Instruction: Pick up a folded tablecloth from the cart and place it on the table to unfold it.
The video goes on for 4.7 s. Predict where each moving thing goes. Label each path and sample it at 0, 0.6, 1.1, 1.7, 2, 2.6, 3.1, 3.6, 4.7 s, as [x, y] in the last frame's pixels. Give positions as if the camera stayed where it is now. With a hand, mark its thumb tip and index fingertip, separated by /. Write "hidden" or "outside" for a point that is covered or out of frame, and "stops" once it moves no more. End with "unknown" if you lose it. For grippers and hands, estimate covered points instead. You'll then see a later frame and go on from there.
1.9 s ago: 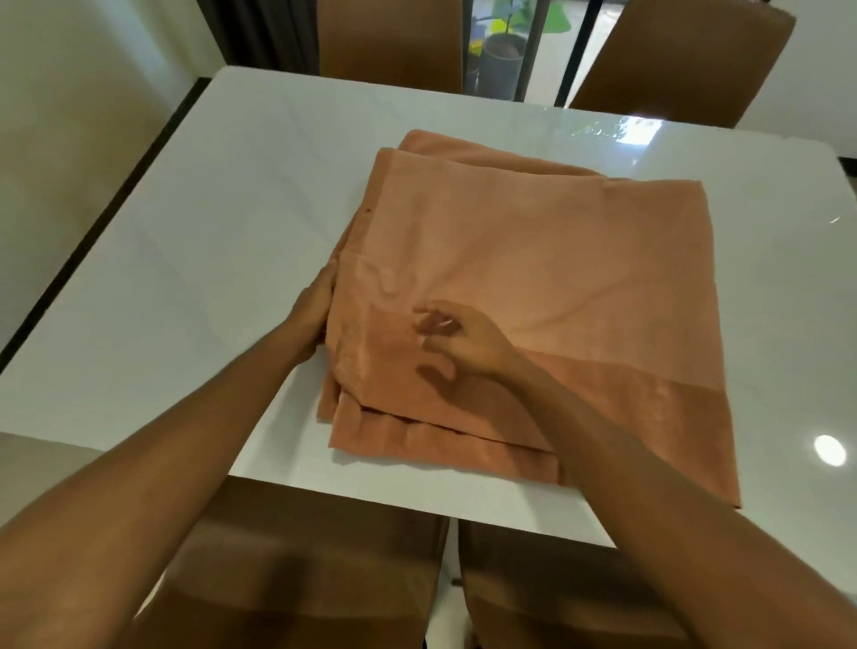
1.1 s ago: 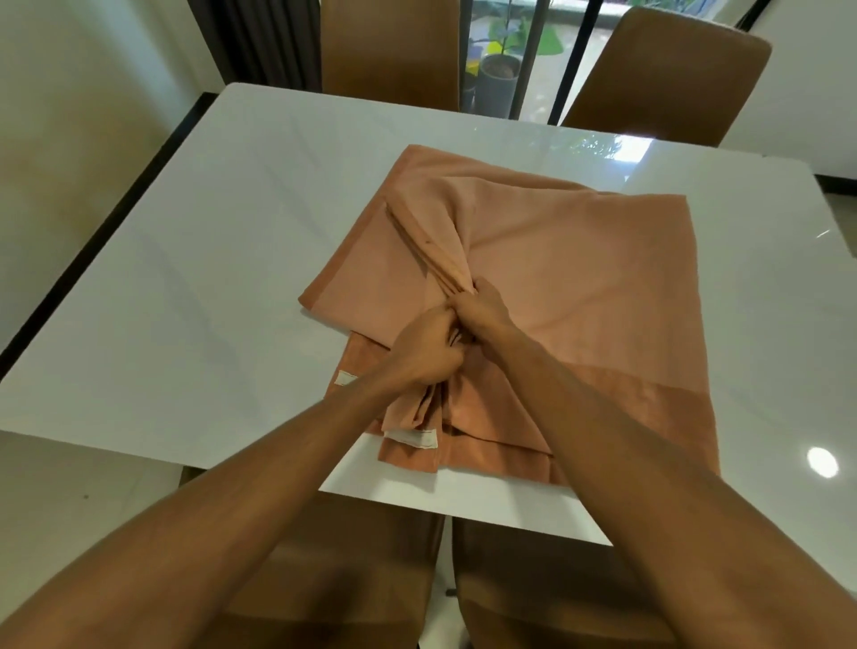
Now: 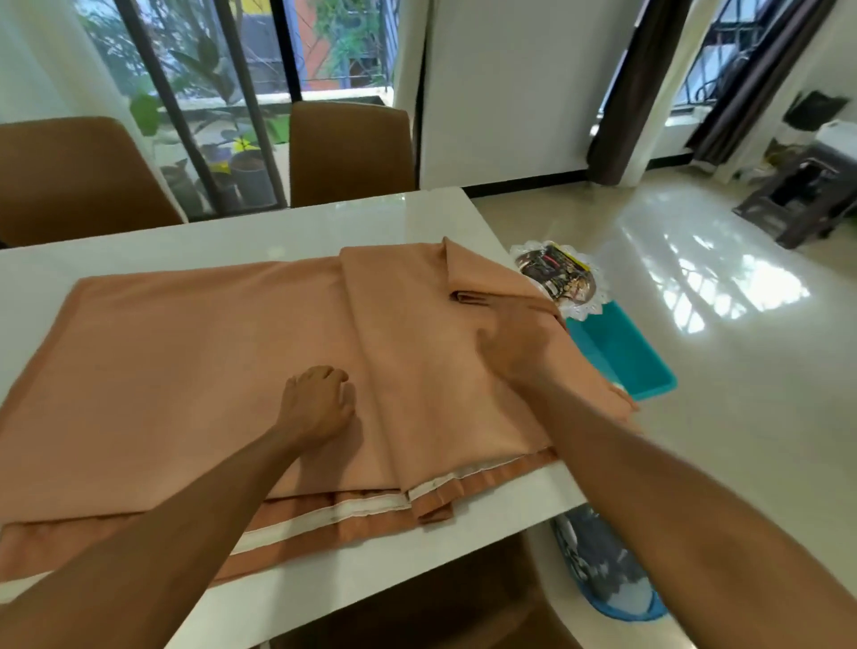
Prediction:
orange tablecloth with white stripe: [335, 368] [366, 389] [286, 402] [124, 449] [6, 499] [136, 499] [234, 484] [238, 444] [222, 431]
left hand: [351, 385]/[345, 377] [364, 412]/[352, 384] [257, 444]/[241, 412] [43, 537]/[20, 501] outside [225, 621]/[193, 610] [221, 577]/[215, 570] [217, 459]/[192, 427] [341, 422]/[332, 414]
right hand: [483, 330]/[496, 305] [488, 357]/[511, 340] [330, 402]/[365, 367] [86, 463]/[137, 405] outside [139, 595]/[110, 563] [249, 528]/[253, 516] [258, 427]/[280, 385] [392, 394]/[381, 383]

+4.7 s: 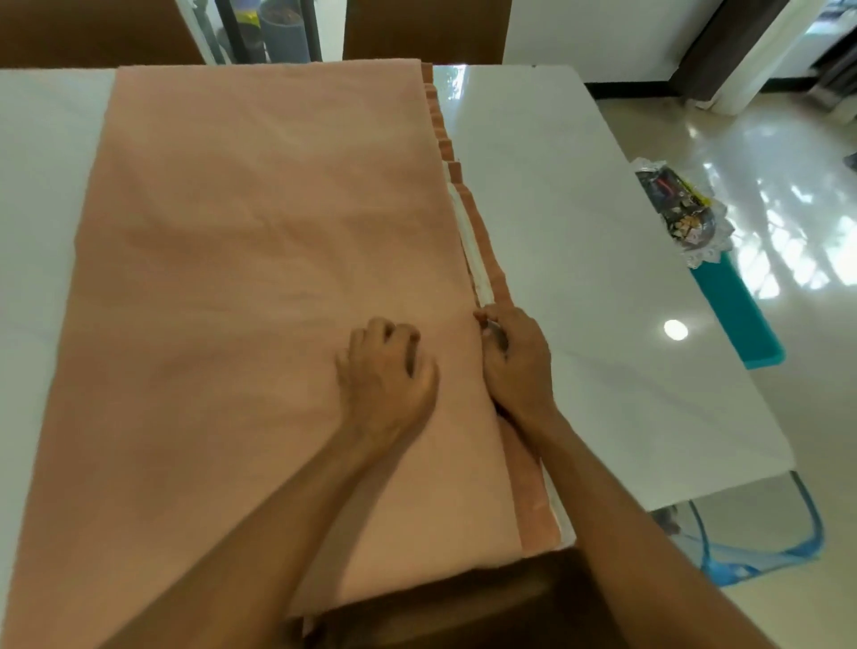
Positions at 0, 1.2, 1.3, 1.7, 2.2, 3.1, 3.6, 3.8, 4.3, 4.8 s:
orange tablecloth with white stripe: [281, 348] [314, 366] [310, 365] [313, 356] [290, 362] [177, 402] [161, 405] [156, 400] [216, 361] [283, 311]
left hand: [428, 357]/[415, 344] [382, 471]/[371, 465] [340, 475]/[340, 466] [133, 528]/[100, 507] [107, 556]/[88, 519] outside outside outside [126, 399]/[132, 371] [266, 225]/[270, 197]
right hand: [491, 330]/[477, 315] [428, 455]/[424, 412] [425, 456]/[424, 409] [417, 452]/[425, 405] [273, 496]/[290, 433] [139, 517]/[147, 467] [150, 505]/[184, 451] [145, 510]/[182, 449] [231, 351]/[239, 321] [291, 221]/[299, 206]

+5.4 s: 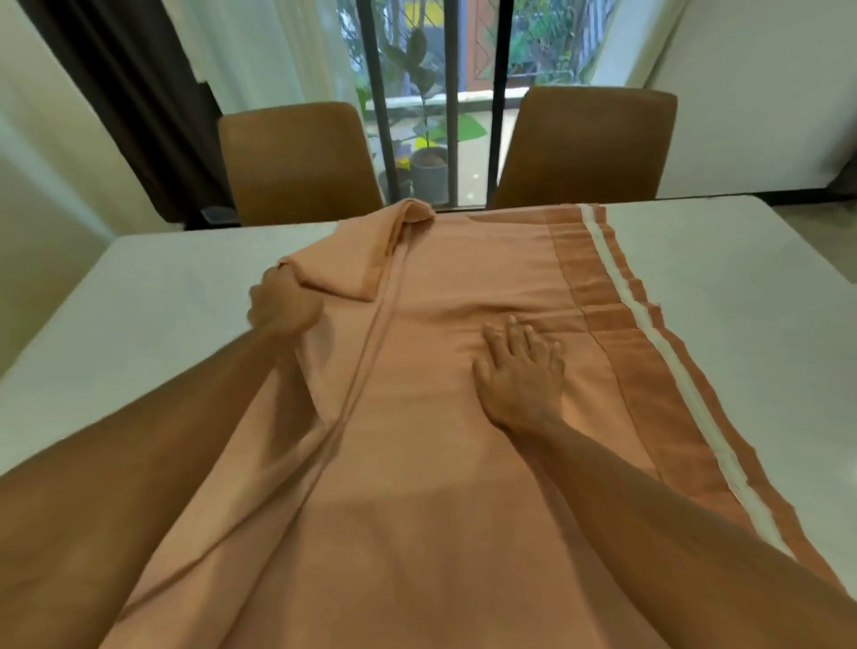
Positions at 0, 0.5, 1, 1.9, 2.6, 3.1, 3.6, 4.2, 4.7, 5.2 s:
orange tablecloth with white stripe: [428, 408] [370, 416] [313, 408] [312, 404] [303, 412] [273, 450] [240, 472] [195, 509] [228, 504] [253, 480]
left hand: [307, 294]/[288, 271] [204, 337]/[191, 314] [166, 361]/[167, 356] [222, 374]/[200, 366] [134, 413]/[119, 391] [18, 532]/outside outside outside outside [64, 487]/[54, 455]
right hand: [482, 357]/[491, 325] [334, 329]/[347, 302] [322, 342]/[353, 321] [325, 351]/[344, 347] [251, 376]/[272, 350] [245, 392]/[273, 357] [167, 510]/[189, 465] outside outside [107, 513]/[137, 466]

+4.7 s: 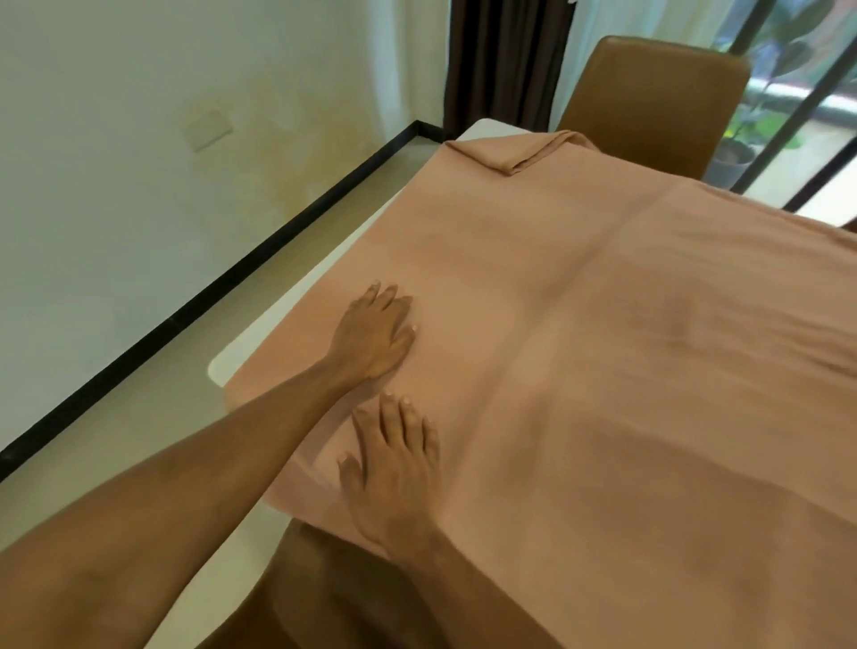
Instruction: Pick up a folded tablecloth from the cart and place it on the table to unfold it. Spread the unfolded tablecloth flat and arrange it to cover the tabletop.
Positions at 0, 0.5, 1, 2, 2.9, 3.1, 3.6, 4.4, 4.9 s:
orange tablecloth with white stripe: [589, 375] [577, 367] [602, 399] outside outside outside outside outside outside
left hand: [412, 323]/[406, 295] [442, 294]/[432, 268] [562, 396]/[572, 371] outside outside outside outside outside outside
right hand: [345, 455]/[360, 403] [473, 329]/[486, 307] [737, 471]/[748, 450] outside outside outside outside outside outside

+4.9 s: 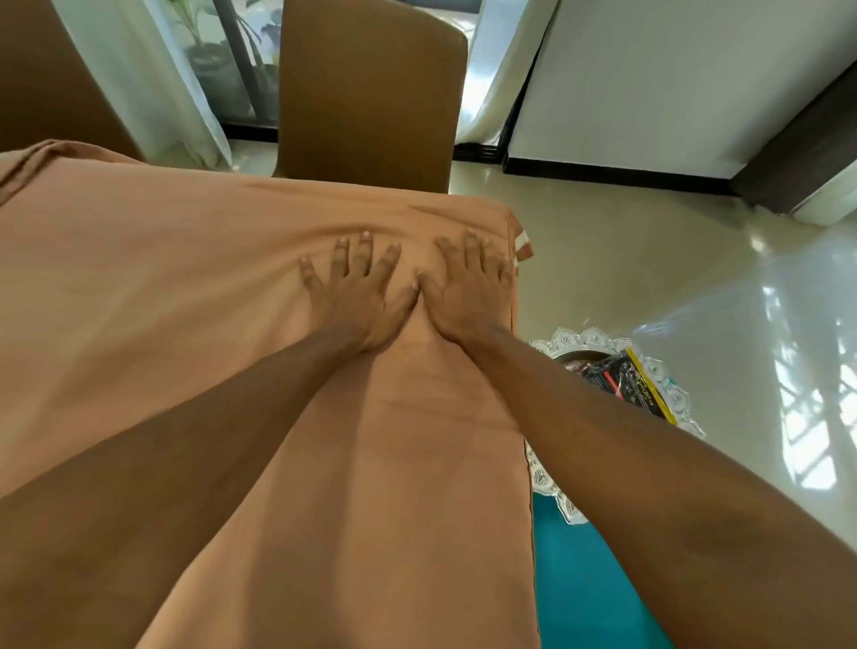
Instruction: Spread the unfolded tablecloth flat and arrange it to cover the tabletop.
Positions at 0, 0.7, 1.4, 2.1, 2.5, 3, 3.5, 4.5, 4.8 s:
orange tablecloth with white stripe: [254, 388] [265, 386] [244, 396] outside outside outside outside outside outside
left hand: [414, 280]/[392, 241] [421, 268]/[400, 237] [444, 327]/[432, 290] outside outside outside outside outside outside
right hand: [427, 272]/[444, 240] [441, 239]/[458, 212] [451, 231]/[468, 217] outside/[479, 607] outside outside outside outside outside

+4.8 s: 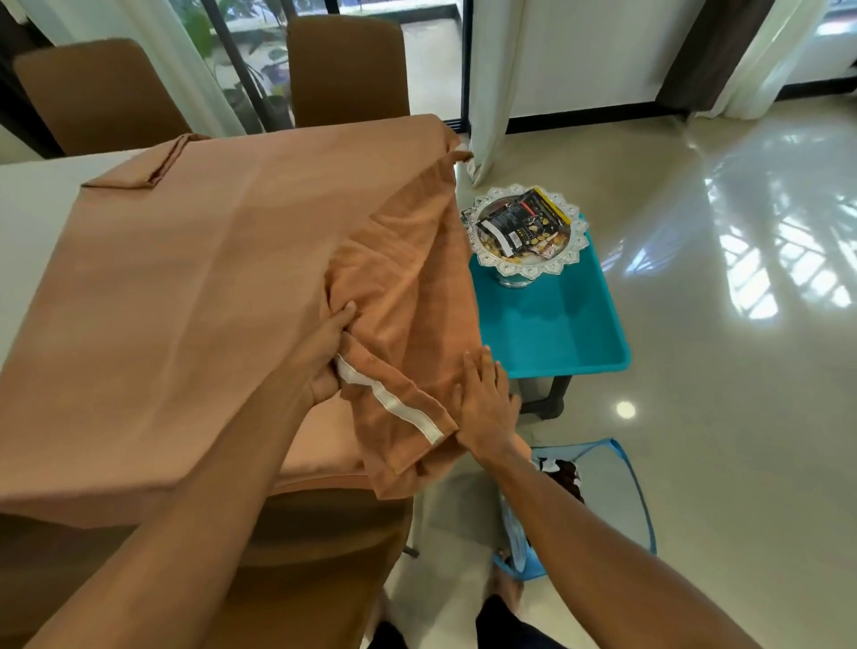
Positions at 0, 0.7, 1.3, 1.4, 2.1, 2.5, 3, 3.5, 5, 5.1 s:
orange tablecloth with white stripe: [248, 308] [202, 315] [224, 301] [237, 295] [313, 219] [313, 219] [317, 213] [329, 214] [293, 216] [288, 214]
left hand: [364, 303]/[368, 318] [179, 339]/[158, 307] [321, 297]/[309, 279] [344, 273]/[328, 254] [415, 175]/[399, 168] [373, 140]/[373, 150] [386, 124]/[372, 131] [399, 125]/[392, 125] [245, 118]/[196, 111] [264, 140]/[218, 129]
right hand: [453, 382]/[469, 353] [402, 375]/[428, 336] [386, 279]/[401, 267] [396, 243]/[411, 234] [422, 152]/[423, 135] [408, 155]/[415, 148] [406, 136]/[410, 132] [409, 136]/[411, 128] [360, 139]/[370, 127] [336, 141]/[341, 132]

